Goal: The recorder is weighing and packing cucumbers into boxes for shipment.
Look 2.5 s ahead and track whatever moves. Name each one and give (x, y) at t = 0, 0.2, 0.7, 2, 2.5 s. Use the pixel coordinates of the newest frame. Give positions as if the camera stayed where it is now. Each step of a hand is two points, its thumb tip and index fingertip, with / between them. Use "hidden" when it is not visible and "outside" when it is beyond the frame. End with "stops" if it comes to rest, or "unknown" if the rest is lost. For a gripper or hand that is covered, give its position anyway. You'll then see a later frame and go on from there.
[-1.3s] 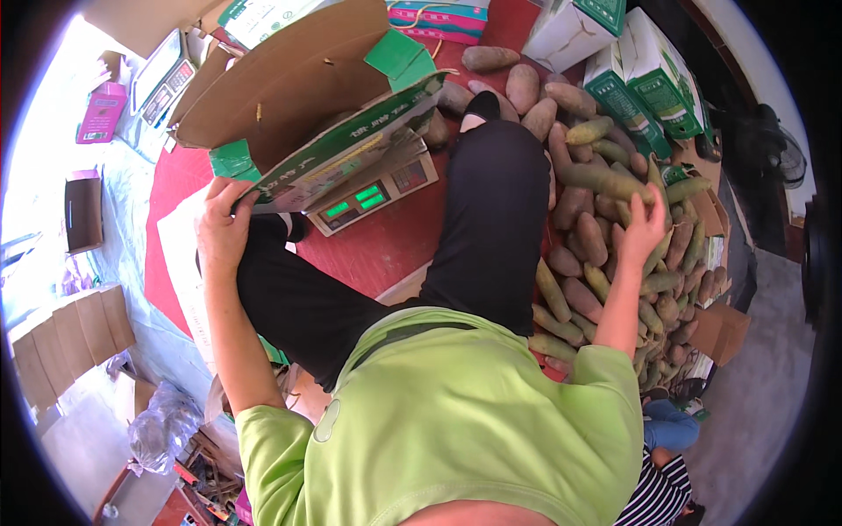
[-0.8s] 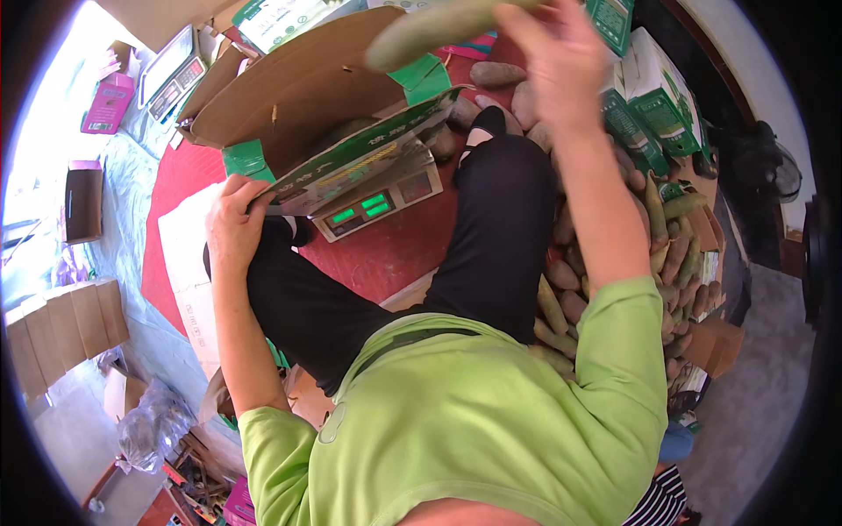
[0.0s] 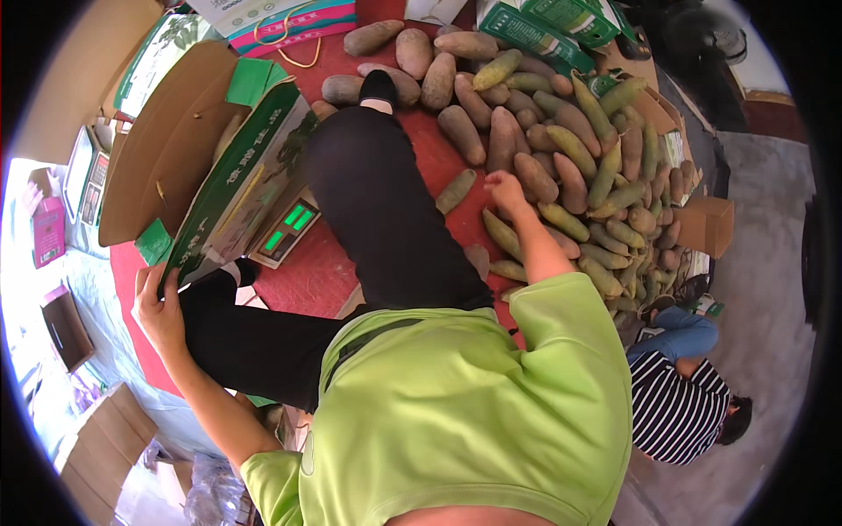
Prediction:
short green radish: (455, 192) (455, 192) (458, 189) (438, 109) (183, 54)
right hand: (484, 187)/(487, 182) (475, 217)/(479, 206) (428, 222)/(424, 219) (462, 95)/(471, 82) (202, 34)/outside

